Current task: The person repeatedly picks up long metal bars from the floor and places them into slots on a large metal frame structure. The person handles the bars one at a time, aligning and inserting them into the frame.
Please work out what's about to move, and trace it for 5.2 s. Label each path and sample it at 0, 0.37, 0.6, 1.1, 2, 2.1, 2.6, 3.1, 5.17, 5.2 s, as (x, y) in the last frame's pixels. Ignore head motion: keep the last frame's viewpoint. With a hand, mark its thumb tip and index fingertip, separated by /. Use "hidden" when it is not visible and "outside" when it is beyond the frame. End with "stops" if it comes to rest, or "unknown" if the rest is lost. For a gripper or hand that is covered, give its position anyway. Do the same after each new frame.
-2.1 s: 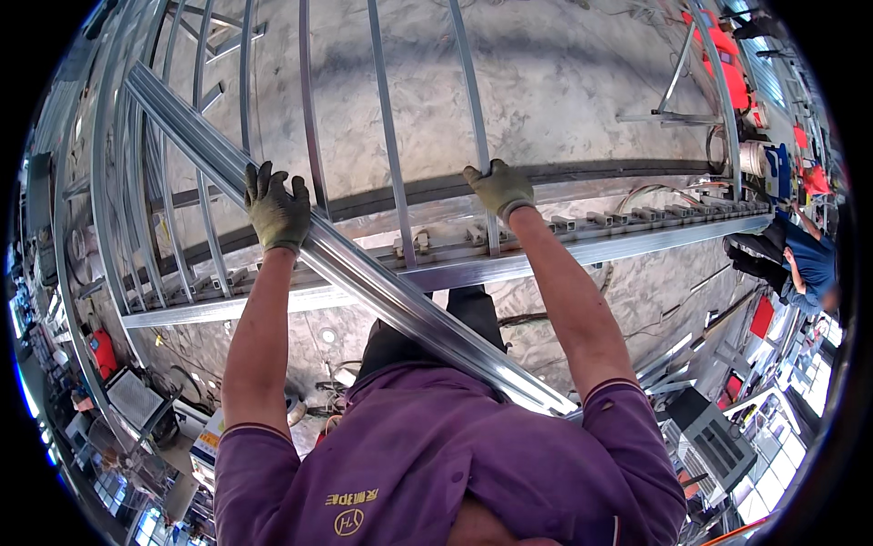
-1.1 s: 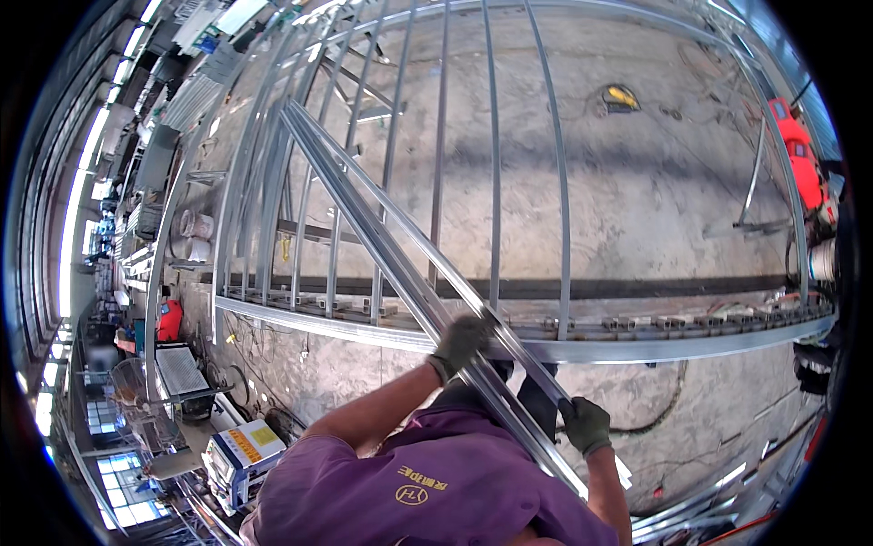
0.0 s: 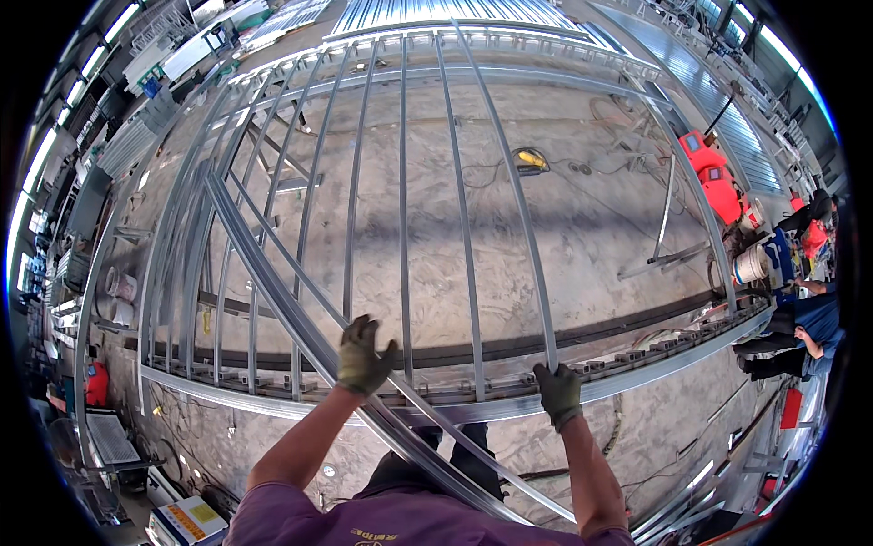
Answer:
bundle of long metal bars: (316, 348) (315, 353) (314, 349) (351, 384) (355, 387) (347, 389) (395, 413) (472, 390) (429, 356) (429, 356)
long square metal bar: (524, 212) (520, 204) (518, 204) (519, 253) (534, 284) (505, 199) stops
left hand: (394, 343)/(377, 321) (361, 363)/(349, 344) (362, 364)/(349, 342) (355, 364)/(345, 350) (358, 362)/(351, 349) (357, 362)/(349, 347) (410, 431)/(427, 435) (505, 395)/(507, 399) (597, 236)/(597, 242) (597, 239)/(597, 245)
right hand: (539, 367)/(544, 378) (532, 333)/(535, 347) (524, 339)/(529, 352) (516, 335)/(531, 345) (539, 366)/(548, 372) (524, 429)/(528, 434) (491, 495)/(496, 481) (575, 437)/(578, 435) (594, 332)/(598, 336) (594, 331)/(598, 335)

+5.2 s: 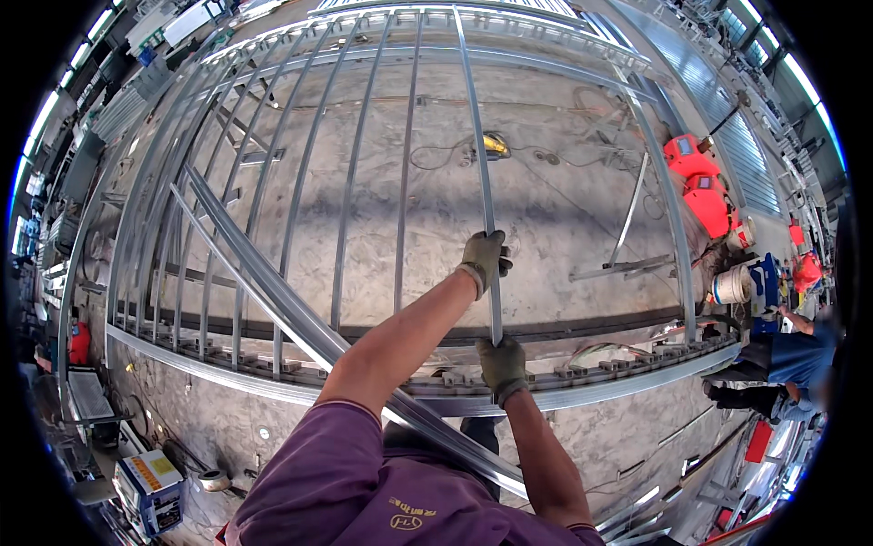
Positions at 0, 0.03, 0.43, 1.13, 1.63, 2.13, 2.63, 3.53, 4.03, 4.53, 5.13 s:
bundle of long metal bars: (307, 332) (307, 332) (307, 332) (307, 332) (325, 352) (310, 345) stops
long square metal bar: (486, 191) (488, 192) (470, 209) (463, 256) (466, 249) stops
long square metal bar: hidden hidden hidden hidden hidden (368, 327) (416, 286) (527, 192) (504, 257) (513, 266) (530, 271)
left hand: (502, 236)/(502, 242) (500, 238)/(502, 246) (471, 257)/(479, 268) (458, 260)/(469, 276) (431, 282)/(434, 292) (365, 338)/(368, 357) (452, 321)/(454, 334) (527, 227)/(528, 233) (496, 267)/(503, 280) (500, 271)/(505, 283) (518, 273)/(523, 285)
right hand: (481, 342)/(490, 347) (479, 341)/(490, 346) (462, 353)/(462, 356) (538, 385)/(542, 379) (494, 460)/(500, 466) (527, 453)/(533, 459) (545, 497)/(554, 496) (509, 355)/(513, 364) (527, 378)/(530, 372) (528, 459)/(527, 457) (518, 466)/(517, 463)

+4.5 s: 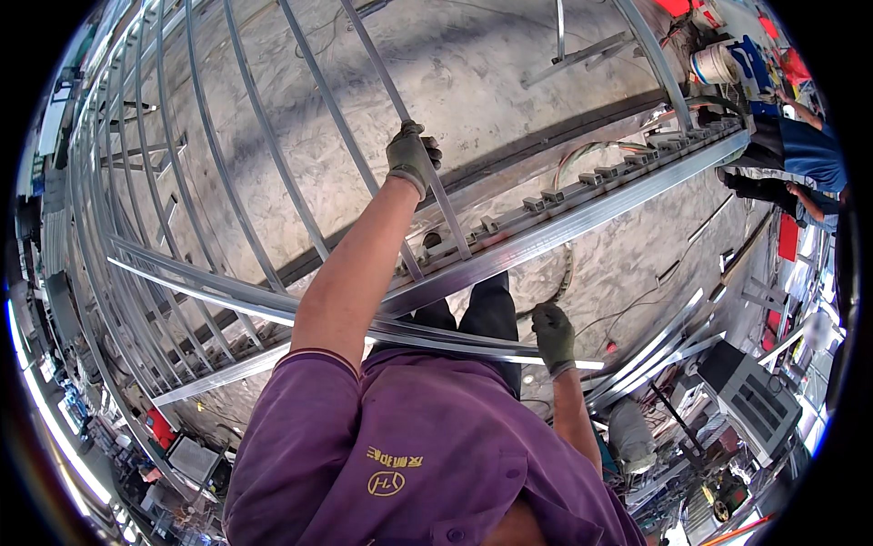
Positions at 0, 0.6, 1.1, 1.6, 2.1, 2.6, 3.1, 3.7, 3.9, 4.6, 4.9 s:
bundle of long metal bars: (273, 306) (273, 306) (289, 297) (322, 259) (340, 237) hidden hidden hidden hidden hidden hidden
long square metal bar: (402, 112) (427, 107) (400, 22) stops
long square metal bar: hidden hidden hidden hidden (377, 270) (387, 202) (482, 6) (492, 0) (517, 41) (478, 78) (510, 70)
left hand: (408, 120)/(422, 129) (430, 112)/(445, 120) (359, 226)/(368, 230) (367, 264)/(382, 278) (396, 244)/(396, 263) (474, 198)/(481, 206) (494, 41)/(497, 51) (497, 45)/(493, 54) (511, 80)/(509, 97) (475, 94)/(474, 104) (507, 84)/(496, 97)
right hand: (538, 313)/(537, 309) (527, 328)/(527, 323) (514, 346)/(524, 338) (533, 285)/(543, 281) (571, 256)/(577, 249) (638, 286)/(644, 283) (562, 241)/(565, 242) (533, 200)/(534, 208) (537, 210)/(540, 205) (592, 261)/(592, 252) (582, 266)/(583, 257)

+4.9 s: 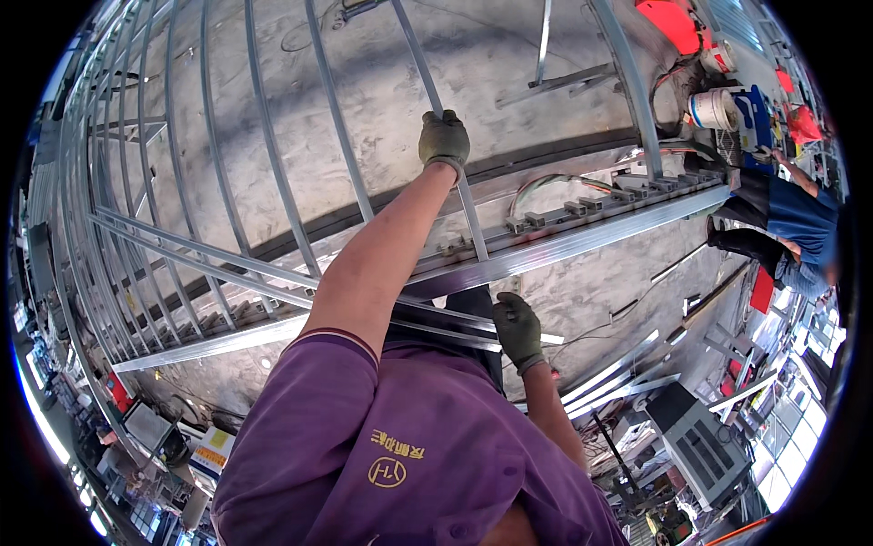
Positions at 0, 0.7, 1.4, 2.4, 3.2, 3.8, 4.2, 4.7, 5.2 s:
long square metal bar: (435, 102) (415, 103) (416, 87) stops
long square metal bar: (280, 272) (280, 272) (281, 258) (410, 82) (436, 20) (472, 91) (479, 85) (493, 72) (493, 72)
long square metal bar: (273, 292) (273, 292) (273, 292) (273, 292) (273, 292) (273, 292) (273, 292) (260, 275) (252, 276)
left hand: (447, 111)/(437, 123) (425, 116)/(417, 127) (332, 250)/(355, 274) (450, 94)/(448, 104) (460, 70)/(470, 81) (477, 105)/(482, 116) (484, 102)/(482, 108) (473, 154)/(471, 143) (254, 269)/(271, 266)
right hand: (497, 306)/(501, 296) (493, 314)/(499, 302) (504, 311)/(522, 306) (516, 332)/(525, 336) (480, 229)/(487, 239) (510, 321)/(514, 315) (499, 323)/(506, 315) (447, 340)/(458, 330) (485, 347)/(491, 327)

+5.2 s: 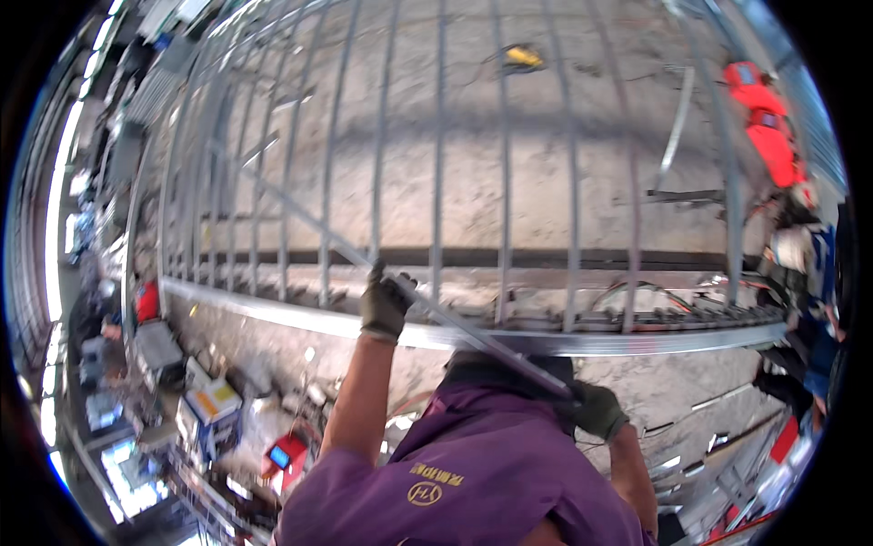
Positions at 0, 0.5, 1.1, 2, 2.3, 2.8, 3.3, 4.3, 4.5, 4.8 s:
long square metal bar: (375, 269) (487, 175) (668, 117) (657, 194) (660, 201) (664, 194) (682, 207) hidden hidden hidden
left hand: (376, 264)/(392, 269) (525, 197)/(528, 202) (670, 140)/(667, 143) (643, 205)/(643, 214) (653, 208)/(653, 218) (649, 213)/(642, 225) (586, 331)/(581, 319) (469, 469)/(475, 468) (466, 439)/(474, 438) (372, 460)/(379, 458)
right hand: (557, 407)/(565, 393) (584, 393)/(593, 388) (653, 305)/(652, 316) (639, 307)/(644, 302) (663, 362)/(664, 356) (666, 347)/(665, 351) (641, 398)/(639, 403) (432, 317)/(441, 309) (405, 313)/(413, 305) (345, 326)/(351, 321)

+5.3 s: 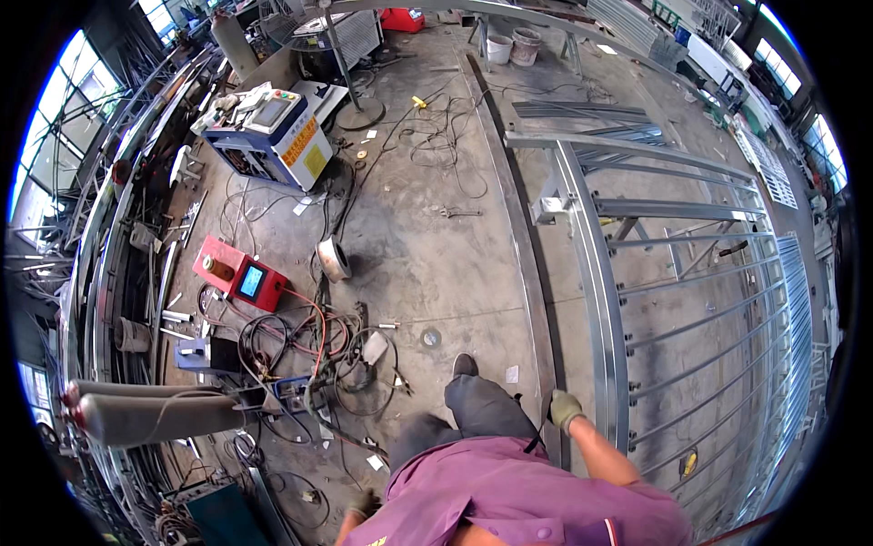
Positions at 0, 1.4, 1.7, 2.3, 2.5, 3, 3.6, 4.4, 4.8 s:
left hand: (374, 487)/(375, 493) (328, 200)/(323, 202) (359, 136)/(357, 137) (414, 91)/(414, 93) (393, 97)/(392, 99) (481, 61)/(478, 61) (524, 116)/(517, 117) (543, 114)/(540, 119) (543, 114)/(541, 119)
right hand: (550, 404)/(549, 400) (503, 133)/(504, 139) (529, 143)/(529, 150) (506, 130)/(504, 136) (524, 105)/(524, 111) (528, 137)/(523, 148) (515, 139)/(511, 145) (558, 160)/(556, 164) (555, 183)/(562, 191)

